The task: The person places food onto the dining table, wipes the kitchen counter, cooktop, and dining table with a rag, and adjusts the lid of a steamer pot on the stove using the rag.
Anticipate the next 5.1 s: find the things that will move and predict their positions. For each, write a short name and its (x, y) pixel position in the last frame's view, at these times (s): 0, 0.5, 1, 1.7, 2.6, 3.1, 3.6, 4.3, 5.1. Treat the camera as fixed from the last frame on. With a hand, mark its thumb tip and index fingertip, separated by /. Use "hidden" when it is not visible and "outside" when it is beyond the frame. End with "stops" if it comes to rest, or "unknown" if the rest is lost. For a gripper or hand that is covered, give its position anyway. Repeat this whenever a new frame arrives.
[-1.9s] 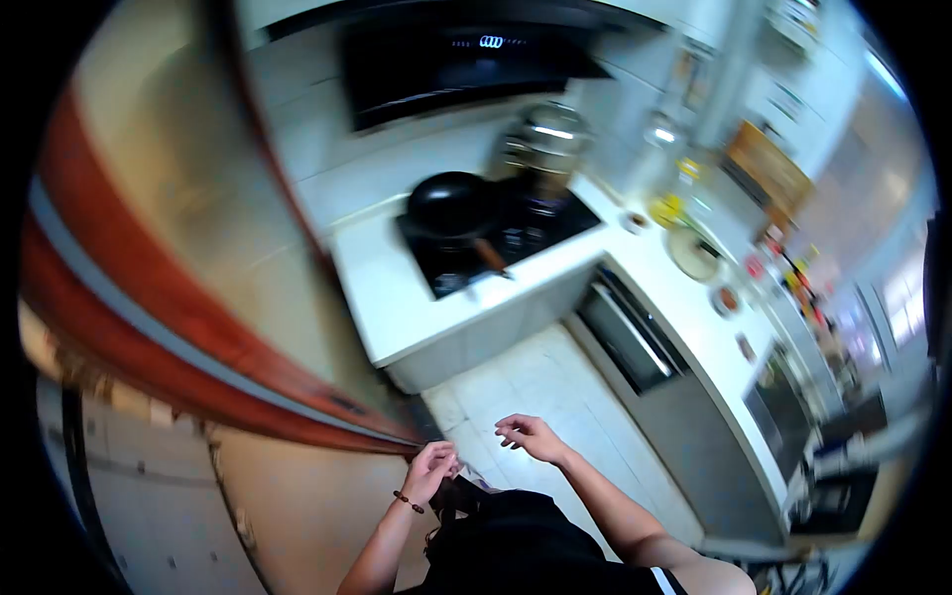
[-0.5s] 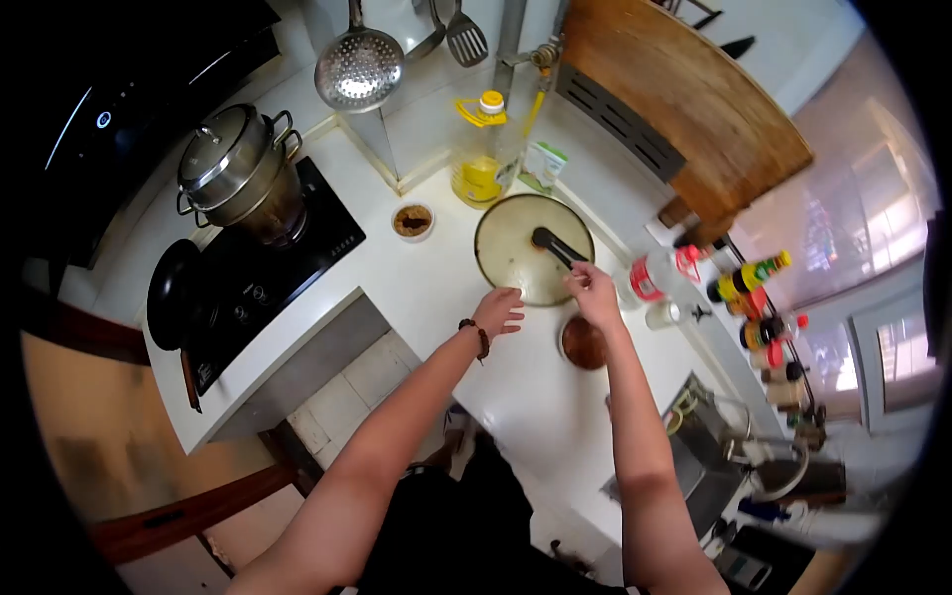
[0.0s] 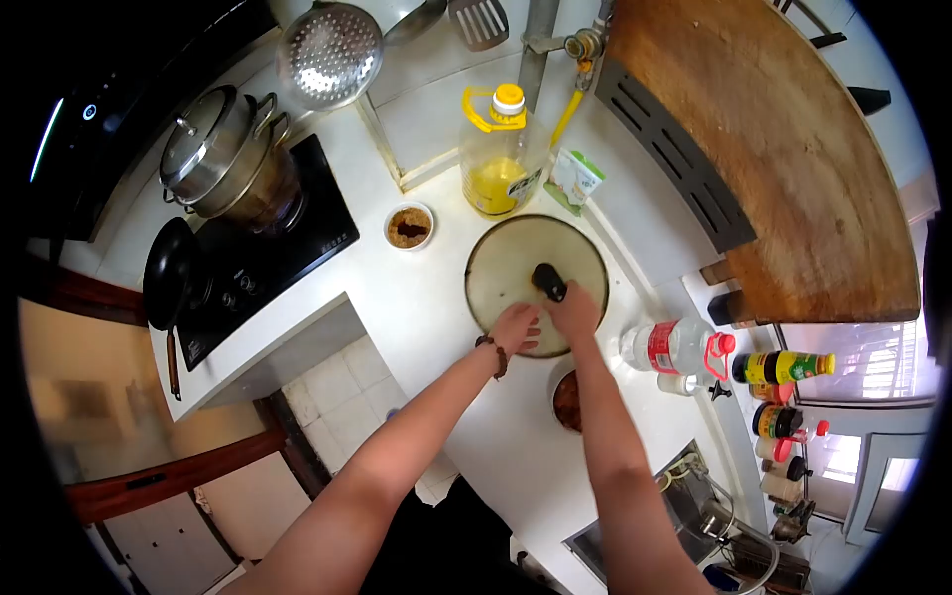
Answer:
glass wok lid with black handle: (537, 284) (469, 323) (242, 377) (173, 290) (155, 275) (161, 260) stops
grey-pink rag: (600, 464) (600, 464) (600, 464) (600, 464) (600, 464) (600, 464) (575, 422) (533, 353) (564, 236)
left hand: (540, 304)/(538, 306) (468, 347)/(479, 352) (205, 429)/(213, 420) (135, 304)/(140, 304) (119, 301)/(121, 293) (313, 470)/(323, 446) (598, 466)/(618, 454) (503, 344)/(529, 329) (533, 229)/(550, 208)
right hand: (547, 300)/(565, 296) (470, 356)/(492, 347) (191, 444)/(194, 428) (130, 315)/(137, 302) (120, 324)/(123, 300) (378, 474)/(399, 469) (604, 471)/(629, 460) (511, 344)/(540, 333) (536, 229)/(555, 208)

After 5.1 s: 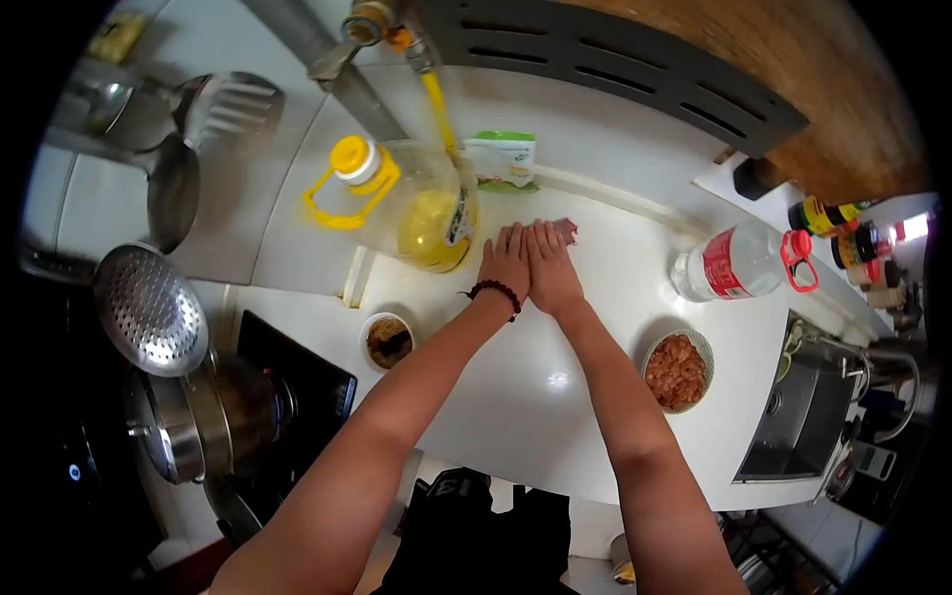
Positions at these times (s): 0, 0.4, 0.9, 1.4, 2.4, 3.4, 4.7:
grey-pink rag: (556, 232) (492, 301) (561, 246) (529, 388) (527, 216) (502, 380) (495, 509)
left hand: (525, 266)/(525, 230) (487, 353)/(466, 318) (534, 285)/(523, 250) (490, 423)/(492, 388) (495, 354)/(489, 324) (450, 479)/(467, 478) (494, 507)/(506, 502)
right hand: (530, 266)/(532, 228) (486, 348)/(469, 319) (539, 286)/(528, 255) (496, 419)/(499, 388) (535, 232)/(520, 211) (510, 390)/(488, 383) (508, 533)/(501, 524)

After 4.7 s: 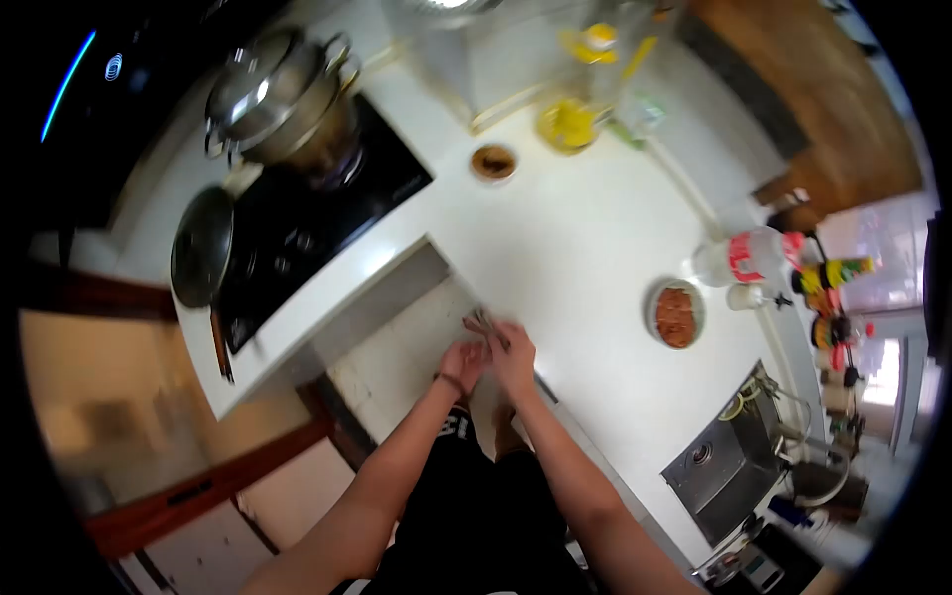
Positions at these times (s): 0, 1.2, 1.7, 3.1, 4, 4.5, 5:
grey-pink rag: (482, 324) outside outside (613, 483) (696, 513) (669, 478) (699, 444)
left hand: (466, 339)/(482, 339) outside outside (621, 476)/(626, 466) (697, 524)/(707, 509) (677, 490)/(679, 475) (630, 487)/(620, 477)
right hand: (496, 336)/(495, 323) outside outside (626, 510)/(637, 505) (705, 527)/(708, 523) (687, 503)/(688, 500) (706, 467)/(713, 458)

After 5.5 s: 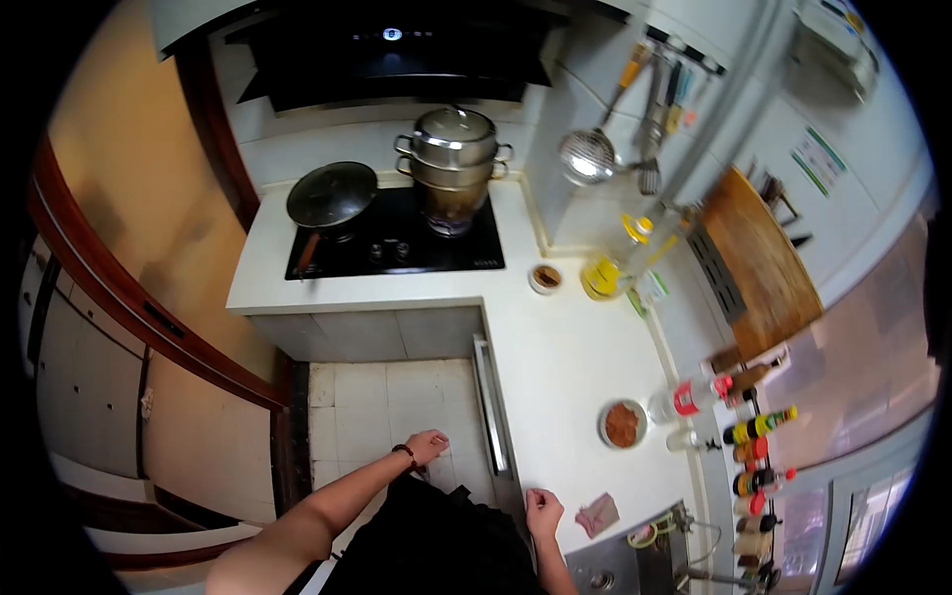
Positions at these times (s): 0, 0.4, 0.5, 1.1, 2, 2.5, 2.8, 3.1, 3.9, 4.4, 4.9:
grey-pink rag: (598, 515) (598, 515) (598, 515) (598, 515) (598, 515) (598, 515) (598, 515) (598, 515) (598, 515) (606, 472) (569, 354)
left hand: (447, 445)/(444, 443) (372, 416)/(372, 420) (356, 427)/(355, 431) (412, 254)/(414, 256) (426, 86)/(429, 87) (428, 84)/(430, 86) (431, 87)/(432, 88) (440, 107)/(453, 106) (611, 364)/(587, 395) (613, 438)/(589, 457) (571, 333)/(568, 333)
right hand: (530, 491)/(533, 491) (496, 397)/(499, 401) (525, 390)/(527, 393) (473, 122)/(478, 123) (446, 95)/(457, 93) (448, 93)/(457, 92) (447, 91)/(457, 91) (474, 103)/(478, 104) (580, 432)/(590, 438) (607, 473)/(615, 478) (586, 366)/(587, 368)

